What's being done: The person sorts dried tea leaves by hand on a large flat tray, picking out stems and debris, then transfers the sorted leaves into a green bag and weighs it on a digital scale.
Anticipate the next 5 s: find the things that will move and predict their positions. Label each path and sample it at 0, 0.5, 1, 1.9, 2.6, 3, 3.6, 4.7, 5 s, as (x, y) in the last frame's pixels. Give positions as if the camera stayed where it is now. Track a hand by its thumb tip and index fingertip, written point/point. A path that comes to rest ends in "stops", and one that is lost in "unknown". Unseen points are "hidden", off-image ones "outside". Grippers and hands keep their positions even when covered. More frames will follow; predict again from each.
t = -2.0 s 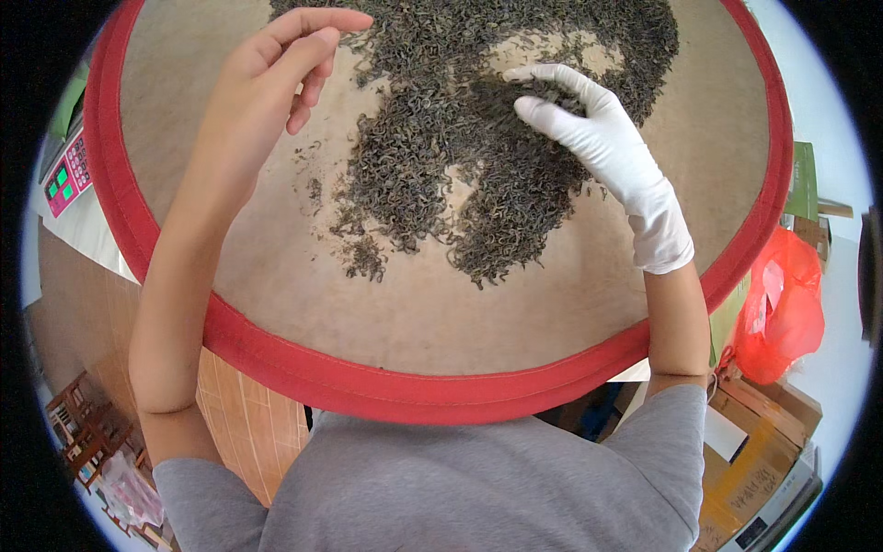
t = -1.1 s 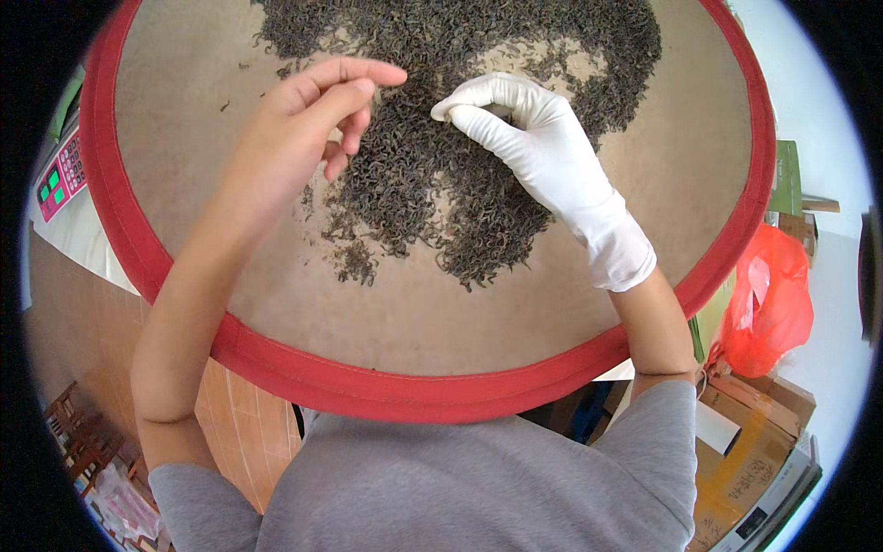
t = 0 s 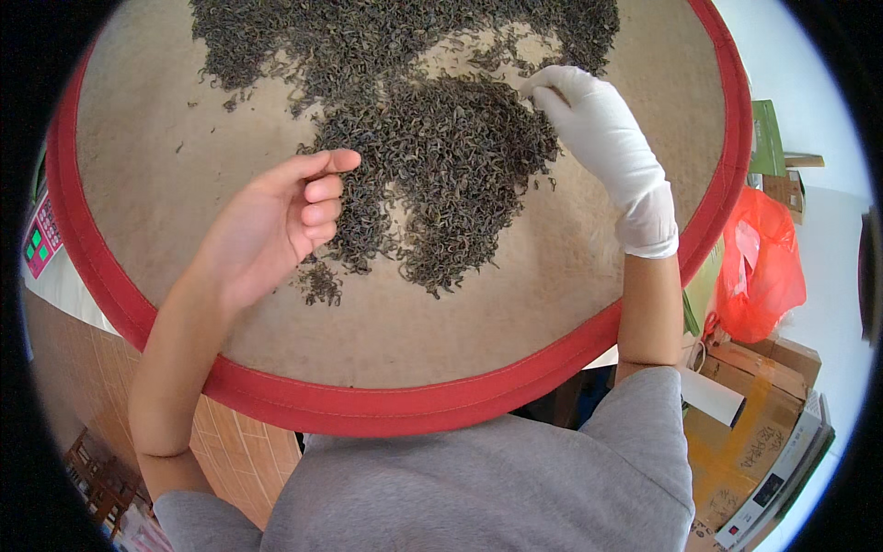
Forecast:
pile of dried tea leaves: (435, 159) (411, 170) (399, 184) (393, 205) (393, 205) (393, 205) (398, 205) (408, 205) (399, 224)
small bunch of tea stems: hidden hidden hidden hidden hidden (331, 205) (218, 137) (248, 152) (260, 157)
left hand: (327, 153)/(352, 161) (296, 144)/(322, 141) (277, 131)/(306, 119) (273, 127)/(303, 116) (274, 122)/(305, 110) (338, 159)/(388, 176) (199, 111)/(238, 84) (242, 119)/(274, 107) (258, 123)/(292, 114)
right hand: (534, 87)/(528, 83) (468, 150)/(456, 100) (409, 150)/(386, 125) (488, 164)/(462, 173) (395, 255)/(407, 246) (388, 205)/(379, 193) (324, 168)/(318, 97) (468, 141)/(445, 126) (395, 194)/(371, 171)

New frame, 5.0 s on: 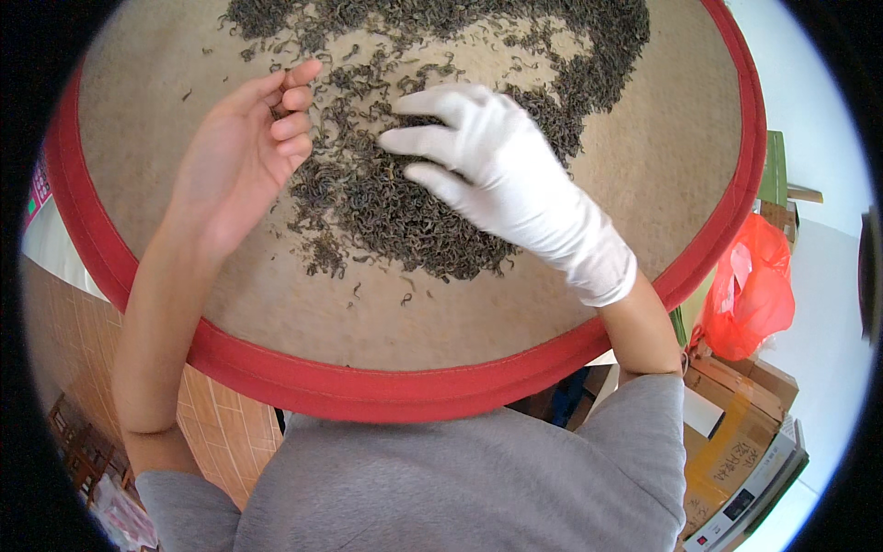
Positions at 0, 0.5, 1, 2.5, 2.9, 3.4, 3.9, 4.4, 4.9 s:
pile of dried tea leaves: (421, 200) (428, 206) (428, 206) (428, 206) (442, 187) (447, 191) stops
small bunch of tea stems: (279, 110) (301, 127) hidden (327, 141) (323, 134) (321, 134) (321, 137) stops
left hand: (282, 74)/(320, 69) (309, 91)/(344, 91) (391, 131)/(414, 159) (331, 111)/(358, 113) (330, 107)/(352, 110) (330, 107)/(350, 112) (330, 110)/(352, 114) (331, 112)/(353, 117) (336, 114)/(355, 118)
right hand: (419, 168)/(398, 141) (423, 134)/(419, 120) (425, 125)/(418, 124) (504, 135)/(489, 121) (557, 107)/(545, 93) (486, 126)/(482, 119) (501, 114)/(499, 105) (485, 129)/(484, 121) (487, 117)/(443, 118)

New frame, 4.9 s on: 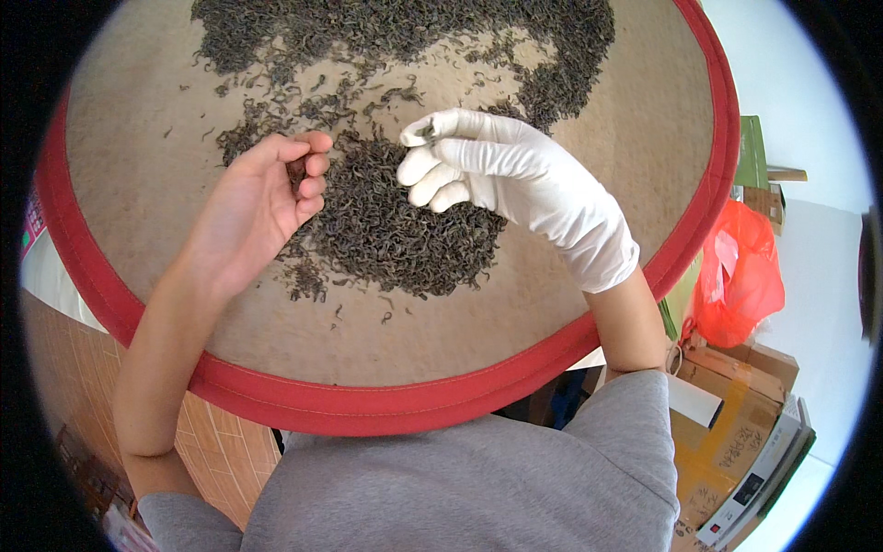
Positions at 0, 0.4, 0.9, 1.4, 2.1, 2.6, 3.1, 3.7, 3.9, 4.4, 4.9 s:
pile of dried tea leaves: (403, 221) (403, 221) (403, 221) (403, 221) (347, 223) (362, 222) (376, 219) (395, 211) stops
small bunch of tea stems: (297, 170) (295, 170) (320, 197) hidden hidden hidden hidden hidden hidden hidden hidden
left hand: (305, 143)/(324, 146) (305, 144)/(326, 146) (325, 152)/(368, 167) (256, 119)/(283, 113) (111, 94)/(113, 73) (129, 102)/(138, 78) (189, 96)/(206, 84) (196, 101)/(221, 81) stops
right hand: (446, 135)/(405, 140) (447, 122)/(408, 146) (414, 155)/(400, 146) (436, 101)/(426, 77) (251, 148)/(229, 118) (423, 176)/(387, 160) (422, 197)/(403, 173) (502, 152)/(488, 130) (465, 182)/(465, 161) (495, 175)/(484, 169) (462, 172)/(464, 140)

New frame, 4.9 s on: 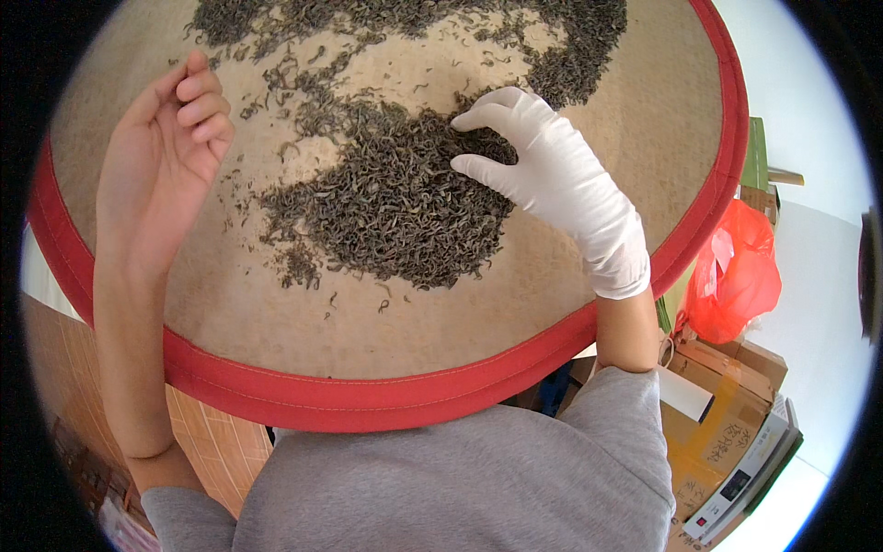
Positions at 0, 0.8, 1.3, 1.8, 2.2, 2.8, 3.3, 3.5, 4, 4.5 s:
pile of dried tea leaves: (397, 196) (395, 207) (395, 207) (395, 207) (395, 207) (420, 190) (418, 199) stops
small bunch of tea stems: hidden (194, 101) (259, 139) (324, 198) hidden hidden hidden hidden hidden hidden
left hand: (183, 71)/(212, 51) (200, 76)/(226, 61) (264, 101)/(292, 104) (324, 155)/(349, 173) (292, 124)/(293, 138) (288, 117)/(293, 131) stops
right hand: (469, 155)/(471, 122) (386, 189)/(378, 178) (404, 147)/(416, 138) (408, 134)/(427, 108) (568, 120)/(567, 120) (499, 137)/(497, 108) (455, 136)/(458, 125) (465, 114)/(467, 109) (484, 113)/(431, 109) (467, 139)/(431, 108)

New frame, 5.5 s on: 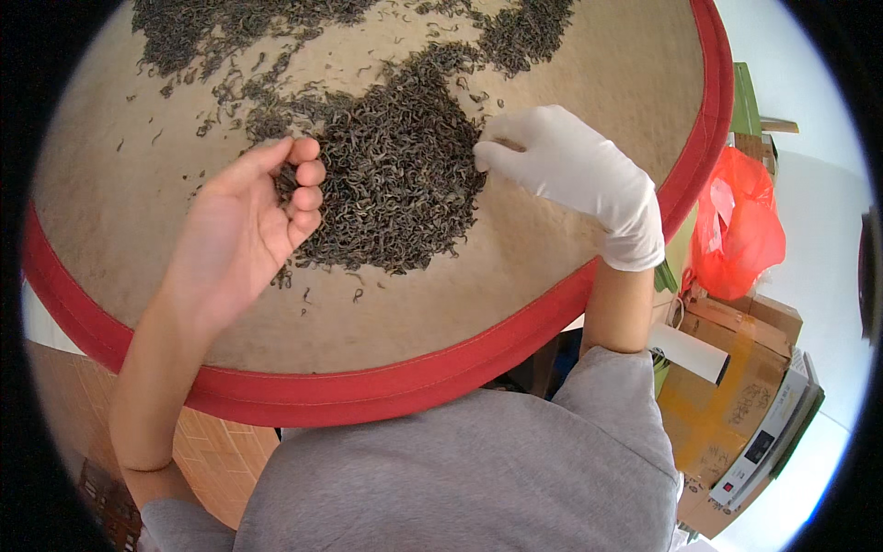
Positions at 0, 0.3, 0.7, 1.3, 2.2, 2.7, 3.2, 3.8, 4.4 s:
small bunch of tea stems: (286, 181) (264, 169) (267, 168) (259, 167) (317, 194) (268, 173) (242, 156) (302, 199) (307, 208)
left hand: (286, 138)/(305, 149) (269, 135)/(288, 141) (270, 135)/(290, 140) (264, 128)/(281, 137) (310, 134)/(363, 156) (274, 133)/(294, 140) (246, 121)/(266, 123) (298, 142)/(357, 159) (307, 155)/(366, 173)
right hand: (487, 152)/(488, 151) (482, 160)/(487, 151) (436, 204)/(443, 176) (437, 116)/(374, 130) (374, 168)/(376, 141) (441, 148)/(433, 141) (438, 196)/(450, 190) (396, 158)/(389, 172) (409, 147)/(410, 170)

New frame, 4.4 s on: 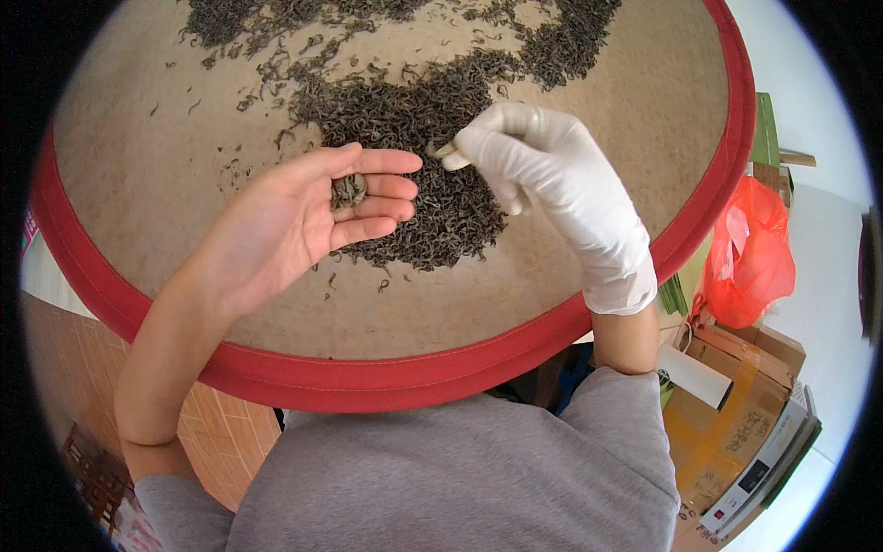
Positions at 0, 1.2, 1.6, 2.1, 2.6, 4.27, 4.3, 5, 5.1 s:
pile of dried tea leaves: (421, 172) (421, 172) (421, 172) (421, 172) (421, 172) (401, 166) (402, 167) (371, 169) (371, 169)
small bunch of tea stems: (348, 190) (270, 134) (274, 136) (329, 170) (293, 148) (250, 124) (251, 124) hidden hidden
left hand: (357, 138)/(409, 165) (268, 93)/(307, 82) (276, 95)/(311, 85) (334, 120)/(381, 138) (304, 108)/(336, 108) (260, 94)/(286, 82) (260, 92)/(286, 79) (187, 70)/(207, 47) (188, 71)/(207, 48)
right hand: (458, 143)/(455, 166) (454, 180)/(459, 161) (451, 181)/(457, 164) (461, 146)/(449, 151) (462, 121)/(465, 92) (487, 99)/(451, 94) (494, 94)/(457, 87) (473, 131)/(476, 133) (466, 128)/(469, 118)

